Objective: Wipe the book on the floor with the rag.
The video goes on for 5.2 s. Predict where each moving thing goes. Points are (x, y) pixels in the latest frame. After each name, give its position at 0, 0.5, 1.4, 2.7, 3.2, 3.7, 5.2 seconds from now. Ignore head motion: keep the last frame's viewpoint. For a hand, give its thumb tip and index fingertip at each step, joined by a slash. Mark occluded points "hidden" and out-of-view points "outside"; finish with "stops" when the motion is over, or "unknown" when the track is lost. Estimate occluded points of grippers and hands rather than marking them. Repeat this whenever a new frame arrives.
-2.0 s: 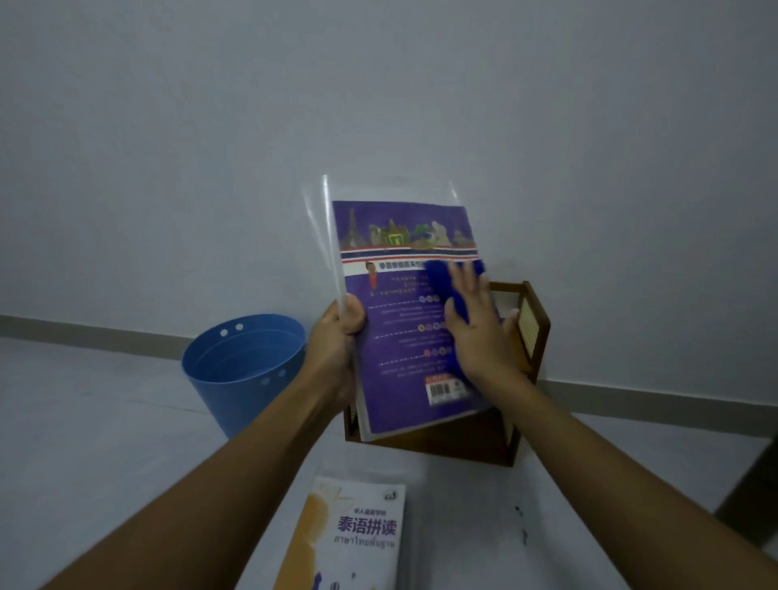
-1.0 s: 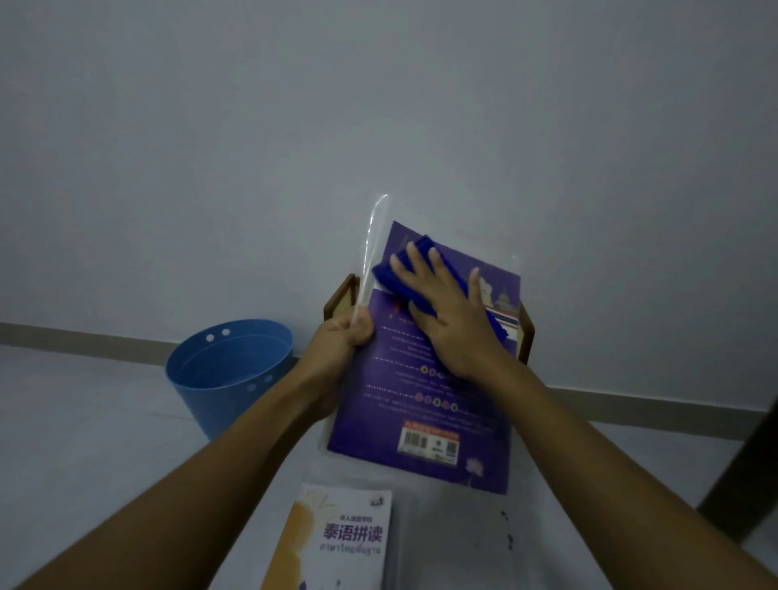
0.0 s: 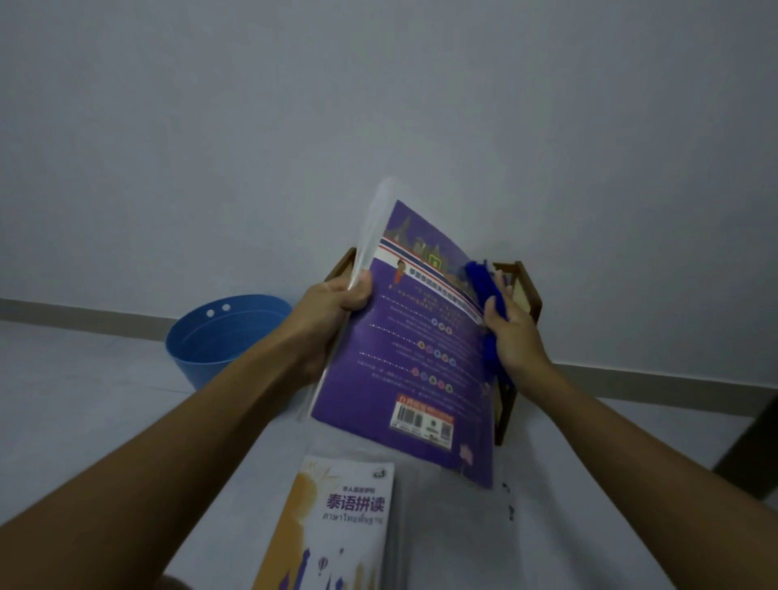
blue rag: (487, 311) (480, 359) (551, 463) (555, 529) (555, 491) (428, 489) (341, 525)
purple book in plastic cover: (416, 347) (424, 382) (505, 476) (490, 574) (485, 572) (480, 568) (480, 568)
left hand: (371, 276)/(387, 293) (429, 363)/(427, 339) (532, 514)/(523, 462) (432, 549)/(429, 559) (433, 547)/(426, 537) (364, 504)/(374, 503) (292, 559)/(278, 501)
right hand: (487, 292)/(493, 263) (486, 320)/(474, 335) (527, 413)/(545, 400) (526, 517)/(539, 510) (553, 491)/(566, 474) (424, 480)/(438, 474) (351, 544)/(310, 508)

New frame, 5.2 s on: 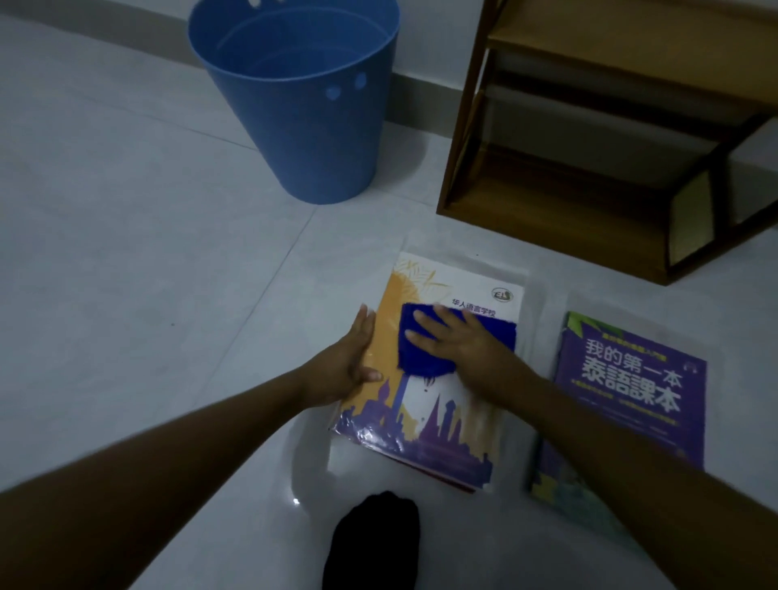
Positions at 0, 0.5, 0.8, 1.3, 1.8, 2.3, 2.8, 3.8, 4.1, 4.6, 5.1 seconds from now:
blue rag: (447, 341) (417, 316) (428, 351) (439, 389) (475, 395) (493, 296) (480, 367) (540, 326) (652, 230) outside hidden
white and orange book in plastic cover: (432, 371) (432, 371) (432, 371) (432, 371) (432, 371) (432, 371) (432, 371) (484, 356) (574, 285) hidden outside
left hand: (399, 377)/(372, 301) (379, 348)/(379, 321) (369, 335)/(377, 315) (386, 343)/(378, 314) (383, 338)/(381, 310) (389, 341)/(381, 318) (386, 338)/(365, 331) (480, 331)/(472, 305) (591, 265)/(592, 223) outside outside
right hand: (456, 361)/(410, 316) (435, 331)/(389, 290) (433, 377)/(397, 324) (465, 445)/(410, 383) (490, 414)/(433, 382) (501, 329)/(471, 270) (496, 397)/(458, 338) (537, 325)/(530, 311) (708, 144)/(639, 169) unknown

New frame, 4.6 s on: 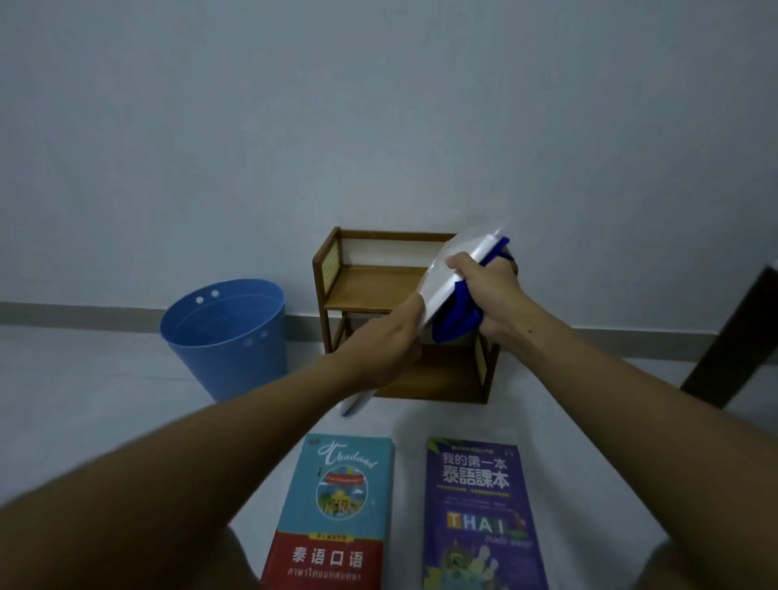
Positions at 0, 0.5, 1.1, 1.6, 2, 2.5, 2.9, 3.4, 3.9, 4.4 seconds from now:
blue rag: (463, 307) (514, 287) (558, 270) (516, 273) (432, 297) (386, 315) (469, 262) (437, 249) (492, 240) (461, 217)
white and orange book in plastic cover: (435, 298) (442, 336) (458, 332) (428, 304) (368, 280) (382, 272) (439, 296) (461, 331) (460, 312) (456, 330)
left hand: (429, 336)/(428, 317) (407, 323)/(397, 312) (396, 302)/(401, 322) (378, 286)/(368, 269) (330, 272)/(328, 262) (338, 268)/(342, 262) (382, 271)/(385, 255) (406, 280)/(416, 268) (402, 275)/(413, 262) (398, 276)/(413, 268)
right hand: (446, 261)/(455, 262) (484, 264)/(488, 254) (520, 253)/(518, 252) (518, 243)/(512, 257) (432, 300)/(438, 282) (377, 338)/(362, 298) (449, 271)/(457, 239) (422, 261)/(418, 221) (467, 238)/(470, 208) (445, 226)/(441, 190)

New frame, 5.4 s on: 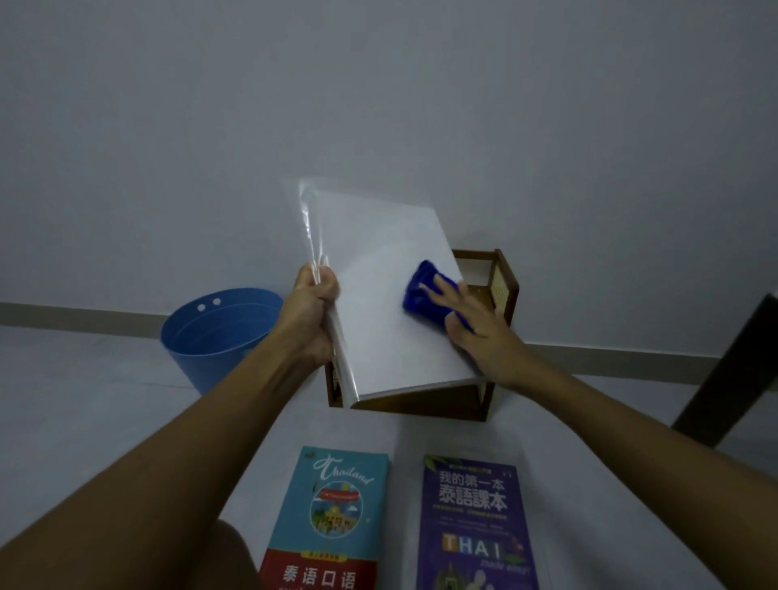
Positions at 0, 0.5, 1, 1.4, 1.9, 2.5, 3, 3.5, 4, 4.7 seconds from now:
blue rag: (434, 298) (398, 349) (403, 321) (421, 296) (479, 257) (447, 288) (514, 314) (464, 321) (484, 347) (557, 330)
white and orange book in plastic cover: (389, 298) (376, 288) (380, 294) (434, 330) (450, 347) (417, 324) (431, 337) (424, 348) (452, 361) (466, 390)
left hand: (338, 275)/(339, 273) (334, 284)/(331, 273) (344, 275)/(343, 262) (389, 284)/(393, 267) (407, 291)/(414, 273) (379, 271)/(391, 262) (399, 288)/(406, 281) (440, 340)/(435, 295) (463, 365)/(467, 327) (417, 400)/(416, 413)
right hand: (443, 307)/(428, 283) (404, 374)/(375, 338) (409, 346)/(390, 311) (429, 309)/(403, 289) (483, 249)/(476, 225) (456, 287)/(451, 251) (517, 287)/(493, 306) (472, 276)/(454, 290) (468, 296)/(488, 294) (521, 326)/(535, 319)

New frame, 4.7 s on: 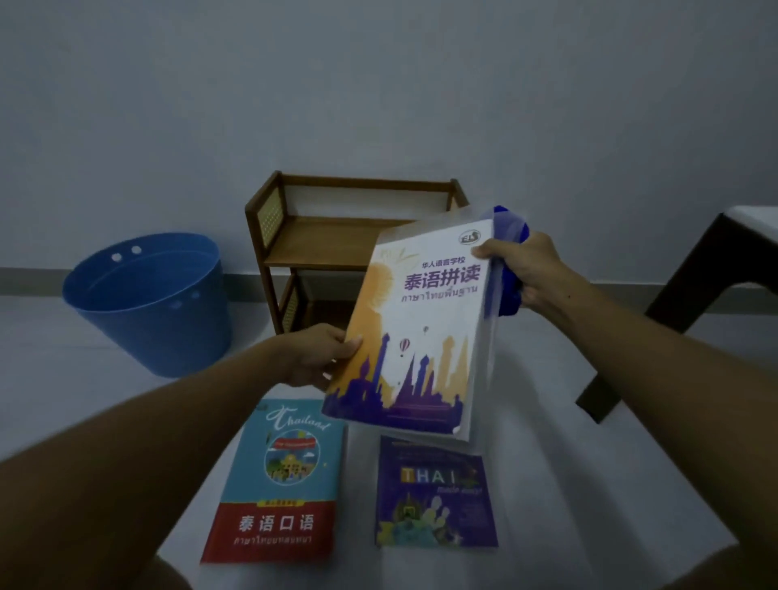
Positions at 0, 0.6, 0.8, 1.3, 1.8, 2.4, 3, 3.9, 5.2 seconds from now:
blue rag: (511, 258) (499, 391) (493, 402) (490, 404) (501, 389) (363, 386) (308, 433) (303, 477) (280, 480)
white and orange book in plastic cover: (416, 328) (443, 444) (439, 452) (438, 453) (433, 456) (424, 450) stops
left hand: (364, 342)/(364, 357) (397, 456)/(387, 462) (393, 462)/(385, 468) (391, 468)/(381, 471) (396, 471)/(374, 479) (306, 385)/(300, 391) (234, 504)/(244, 435) (234, 502)/(241, 435) (232, 468)/(240, 438)
right hand: (473, 256)/(489, 248) (474, 380)/(489, 381) (470, 390)/(483, 391) (467, 392)/(480, 392) (495, 372)/(512, 374) (361, 386)/(363, 367) (297, 456)/(275, 421) (308, 493)/(268, 482) (279, 500)/(235, 484)

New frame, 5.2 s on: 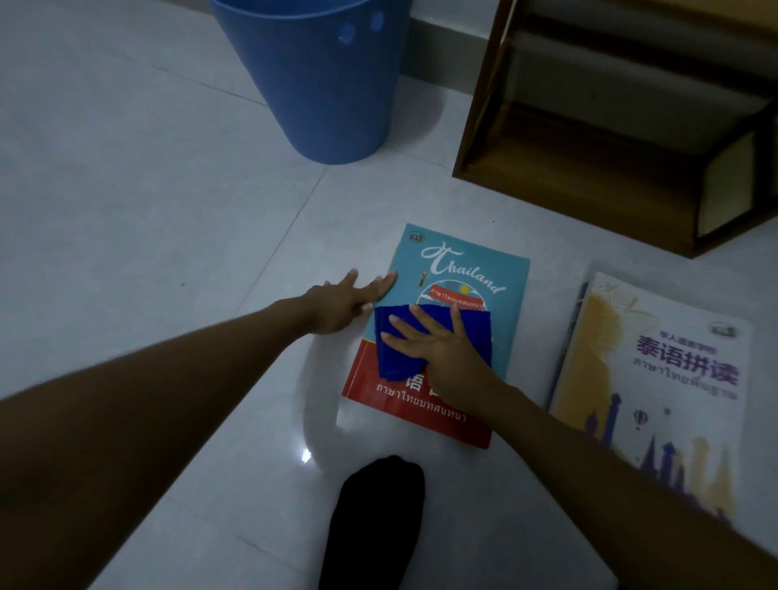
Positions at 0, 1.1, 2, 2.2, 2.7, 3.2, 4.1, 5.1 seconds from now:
blue rag: (432, 341) (470, 343) (455, 276) (462, 318) (495, 287) (492, 279) (716, 112) hidden
teal and red book: (439, 332) (439, 332) (439, 332) (439, 332) (439, 332) (437, 329) (573, 196) hidden
left hand: (379, 303)/(390, 269) (382, 321)/(396, 269) (380, 321)/(398, 270) (380, 323)/(398, 267) (389, 323)/(375, 271) (410, 294)/(399, 287) (606, 212)/(641, 123) unknown
right hand: (426, 361)/(380, 323) (466, 362)/(428, 314) (447, 303)/(416, 253) (455, 341)/(425, 291) (479, 314)/(479, 252) (484, 298)/(480, 251) (760, 61)/(748, 28) unknown

